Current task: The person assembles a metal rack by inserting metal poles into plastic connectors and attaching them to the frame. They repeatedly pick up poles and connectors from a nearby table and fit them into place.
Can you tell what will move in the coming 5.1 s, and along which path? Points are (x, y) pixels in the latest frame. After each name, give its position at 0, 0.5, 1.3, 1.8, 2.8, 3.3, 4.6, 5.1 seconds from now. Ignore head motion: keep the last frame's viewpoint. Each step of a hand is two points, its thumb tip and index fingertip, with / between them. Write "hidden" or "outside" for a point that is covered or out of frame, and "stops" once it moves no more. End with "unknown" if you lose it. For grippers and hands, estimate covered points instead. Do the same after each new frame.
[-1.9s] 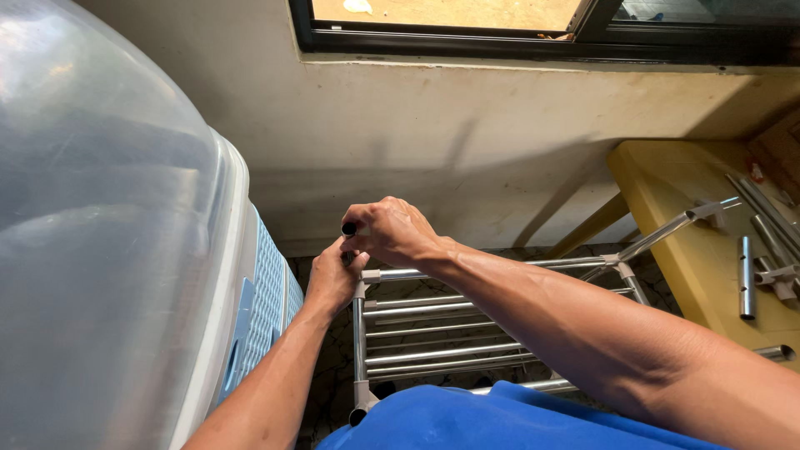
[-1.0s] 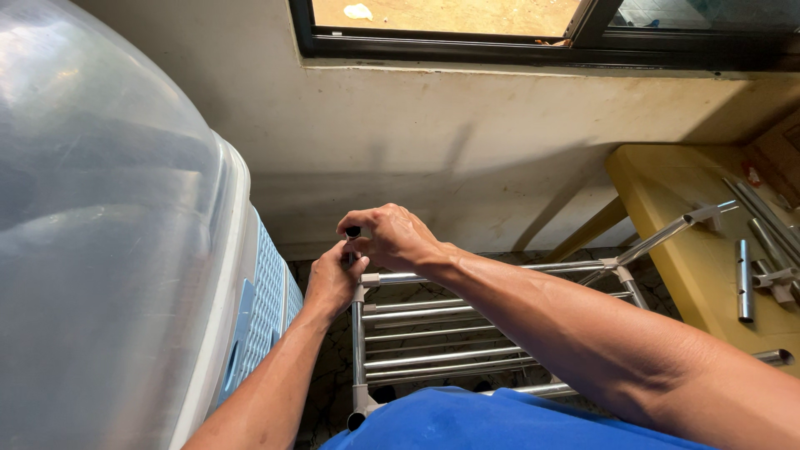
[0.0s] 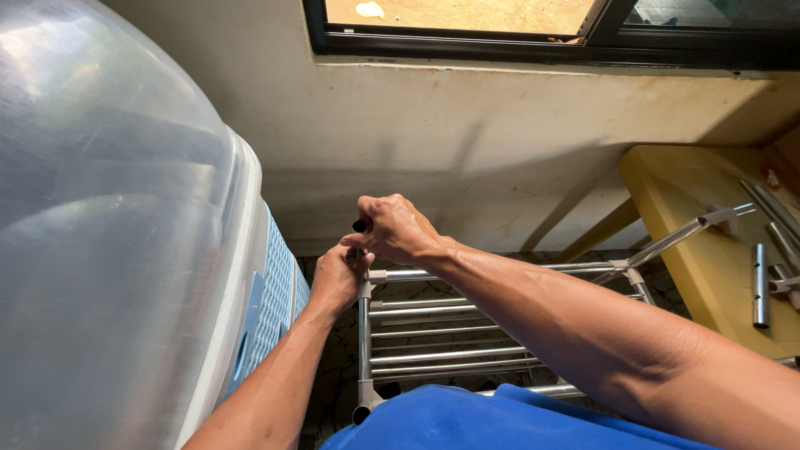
right hand: (344, 243)/(371, 226) (348, 242)/(354, 223) (348, 241)/(350, 225) (345, 243)/(350, 225) (357, 236)/(350, 219) (348, 248)/(372, 225) (351, 241)/(359, 222) (347, 241)/(344, 215)

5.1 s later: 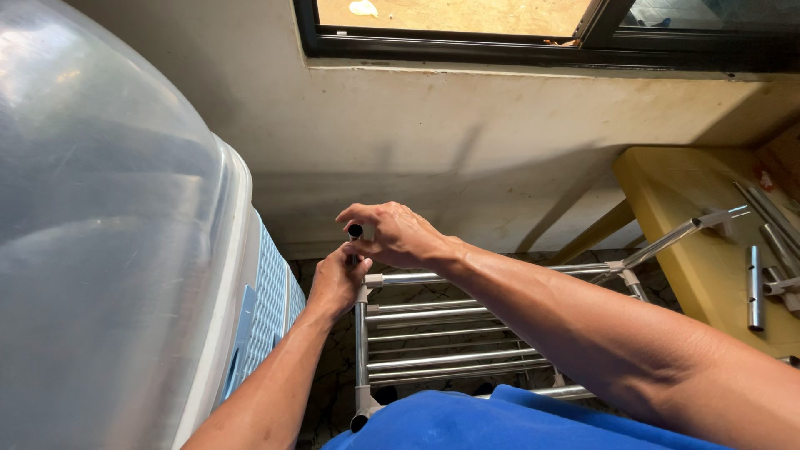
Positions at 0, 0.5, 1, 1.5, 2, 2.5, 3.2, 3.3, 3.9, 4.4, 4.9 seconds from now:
left hand: (369, 262)/(363, 261) (367, 263)/(361, 264) (368, 261)/(360, 263) (364, 247)/(347, 243) (368, 250)/(352, 238) (364, 249)/(355, 242) (366, 249)/(347, 244) (366, 251)/(347, 244) (366, 249)/(354, 243) (367, 251)/(355, 245) (364, 250)/(348, 244)
right hand: (343, 248)/(341, 221) (345, 247)/(347, 232) (340, 250)/(350, 232) (349, 242)/(341, 221) (345, 246)/(345, 228) (342, 250)/(345, 225) (345, 244)/(347, 228) (342, 246)/(351, 229) (343, 247)/(359, 227) (339, 246)/(352, 227) (342, 246)/(350, 226)

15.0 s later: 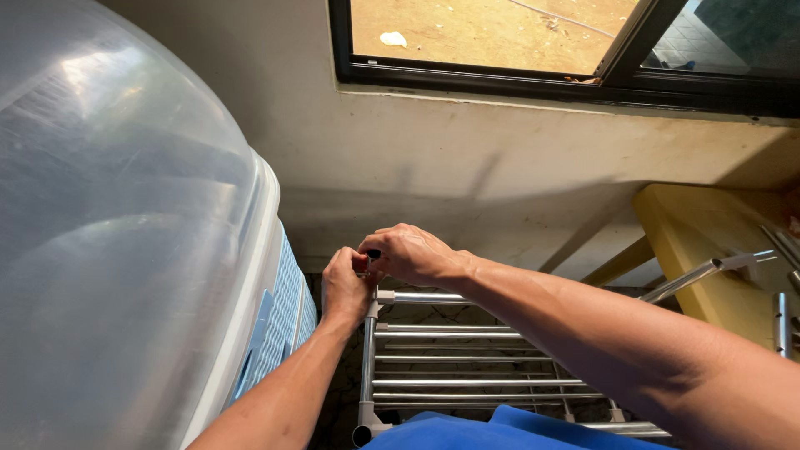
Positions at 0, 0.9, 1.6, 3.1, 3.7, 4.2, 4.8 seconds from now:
upright chrome rack pole: (374, 270) (374, 270) (372, 273) (374, 276) (376, 271) (378, 275) (391, 289)
left hand: (381, 270)/(365, 263) (380, 270)/(367, 266) (376, 277)/(362, 270) (377, 274)/(368, 270) (388, 272)/(373, 270) (387, 266)/(373, 266) (490, 283)/(476, 266)
right hand: (372, 267)/(362, 254) (365, 270)/(368, 256) (373, 272)/(367, 260) (368, 273)/(366, 255) (408, 274)/(409, 255) (502, 285)/(505, 294) (635, 311)/(627, 315)

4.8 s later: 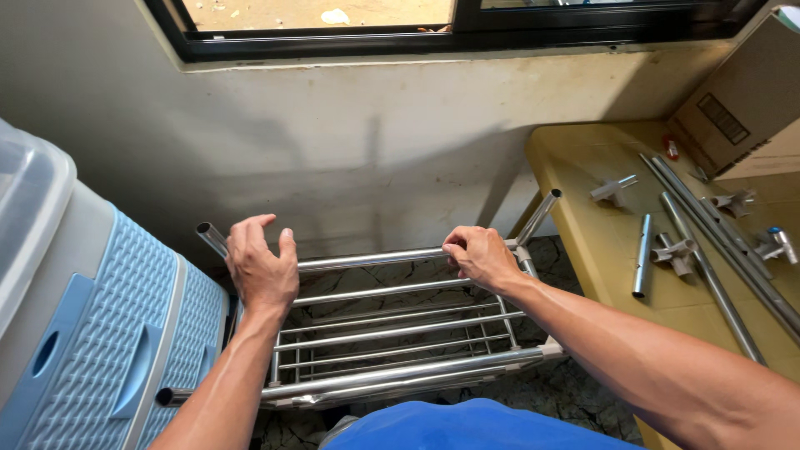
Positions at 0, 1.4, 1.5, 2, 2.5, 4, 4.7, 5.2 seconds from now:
short chrome tube with holes: (642, 255) (642, 255) (642, 255) (642, 255) (642, 255) (642, 255) (642, 255) (615, 228)
long chrome pole: (712, 279) (712, 279) (712, 279) (712, 279) (698, 272) (683, 281) (692, 265) (692, 265)
left hand: (287, 233)/(272, 219) (471, 249)/(466, 233) (491, 248)/(486, 232) (574, 250)/(565, 232) (591, 258)/(576, 243) (577, 274)/(561, 260) (572, 279)/(556, 262) (569, 280)/(551, 263)
right hand: (443, 242)/(444, 247) (569, 237)/(564, 238) (575, 239)/(571, 239) (636, 258)/(630, 257) (670, 280)/(674, 273) (685, 299)/(695, 298) (594, 267)/(596, 242) (605, 266)/(603, 250)

